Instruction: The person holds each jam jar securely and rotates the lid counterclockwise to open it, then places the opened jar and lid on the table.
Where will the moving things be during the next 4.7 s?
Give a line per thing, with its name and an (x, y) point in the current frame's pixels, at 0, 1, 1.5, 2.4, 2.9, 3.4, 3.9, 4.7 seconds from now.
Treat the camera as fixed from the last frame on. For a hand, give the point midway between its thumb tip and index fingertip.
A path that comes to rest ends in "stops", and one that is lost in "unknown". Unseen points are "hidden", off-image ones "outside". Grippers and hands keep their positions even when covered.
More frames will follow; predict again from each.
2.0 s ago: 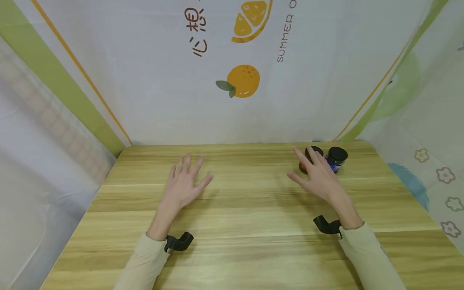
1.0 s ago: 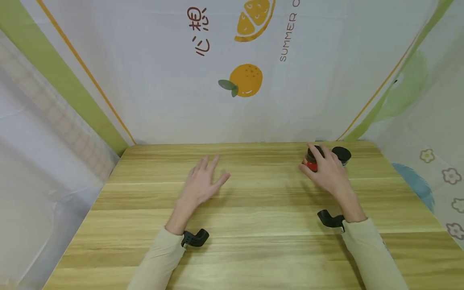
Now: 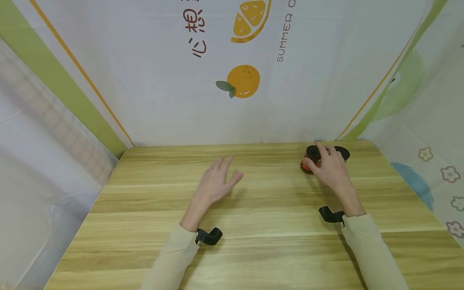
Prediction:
jam jar with red label: (308, 164) (308, 164) (308, 165) (306, 168) (304, 167) (300, 168) (297, 166) (291, 167)
black jar lid with white inside: (314, 151) (313, 153) (313, 154) (311, 157) (309, 157) (305, 156) (302, 155) (298, 155)
left hand: (233, 164) (250, 163) (262, 164) (281, 168) (294, 170) stops
right hand: (308, 151) (309, 151) (308, 154) (305, 158) (303, 159) (299, 158) (297, 158) (291, 157)

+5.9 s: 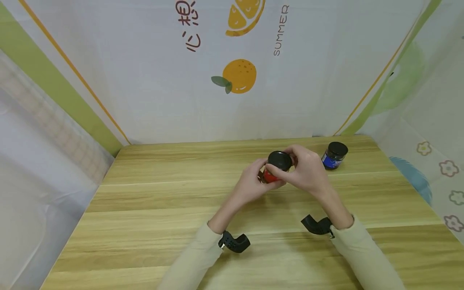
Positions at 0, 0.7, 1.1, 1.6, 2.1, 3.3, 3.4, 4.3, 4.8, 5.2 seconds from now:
jam jar with red label: (273, 172) (265, 178) (256, 182) (248, 186) (245, 190) (243, 200) (244, 198) (242, 194) stops
black jar lid with white inside: (279, 160) (270, 166) (261, 169) (252, 173) (250, 177) (247, 186) (249, 184) (247, 181) (247, 177) (249, 178)
left hand: (278, 172) (269, 179) (261, 183) (251, 189) (248, 192) (247, 205) (247, 206) (247, 197) (244, 190) (244, 191)
right hand: (273, 162) (263, 170) (254, 173) (243, 178) (240, 181) (234, 189) (234, 191) (238, 184) (241, 180) (240, 181)

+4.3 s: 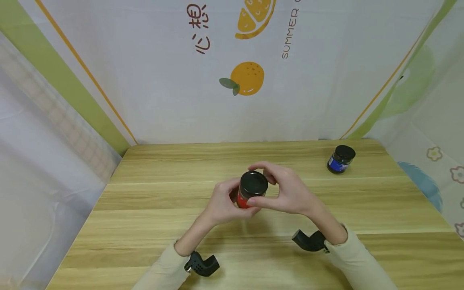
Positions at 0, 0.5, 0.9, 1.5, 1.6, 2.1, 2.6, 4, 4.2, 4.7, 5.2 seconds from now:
jam jar with red label: (249, 196) (248, 191) (248, 193) (249, 195) (249, 196) (250, 202) (251, 207) (246, 190) (243, 184) (237, 178) (229, 172)
black jar lid with white inside: (254, 183) (254, 179) (256, 180) (255, 183) (255, 184) (256, 189) (256, 193) (262, 169) (261, 166) (258, 161) (258, 155)
left hand: (254, 199) (251, 192) (251, 192) (253, 198) (253, 200) (255, 208) (253, 214) (249, 197) (246, 191) (239, 185) (232, 179)
right hand: (245, 186) (248, 182) (247, 182) (246, 186) (246, 186) (246, 193) (247, 199) (254, 170) (254, 167) (252, 163) (253, 156)

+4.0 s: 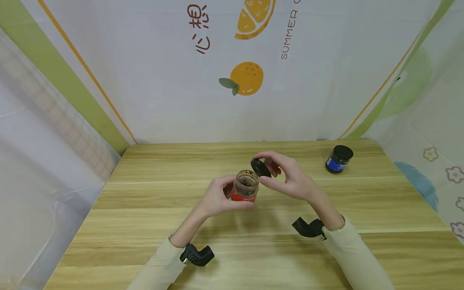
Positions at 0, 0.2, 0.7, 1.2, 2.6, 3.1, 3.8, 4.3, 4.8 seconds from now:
jam jar with red label: (245, 188) (242, 183) (236, 177) (229, 171) (216, 166) (214, 167) (211, 166) stops
black jar lid with white inside: (261, 168) (260, 165) (257, 160) (258, 154) (248, 162) (245, 169) (240, 169) (237, 168) (236, 168)
left hand: (248, 196) (245, 190) (239, 184) (231, 178) (219, 170) (216, 171) (213, 170) stops
right hand: (253, 169) (253, 166) (251, 162) (252, 155) (244, 164) (241, 171) (236, 170) stops

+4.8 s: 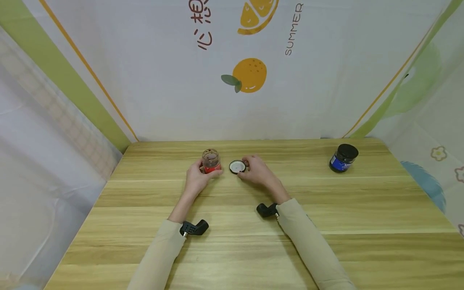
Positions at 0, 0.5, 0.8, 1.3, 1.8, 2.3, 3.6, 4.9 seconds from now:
left hand: (212, 166) (211, 166) (210, 163) (205, 158) (202, 152) (204, 148) (227, 151) (256, 154)
right hand: (236, 169) (237, 171) (240, 172) (241, 164) (241, 159) (244, 156) (262, 154) (294, 144)

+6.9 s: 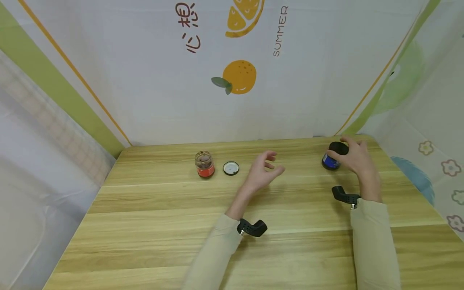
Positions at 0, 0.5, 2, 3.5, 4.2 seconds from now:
jam jar with blue label and black lid: (334, 156) (335, 156) (318, 164) (303, 159) (297, 158)
left hand: (277, 161) (283, 164) (312, 168) (306, 160) (300, 161)
right hand: (332, 144) (333, 148) (317, 154) (302, 149) (295, 149)

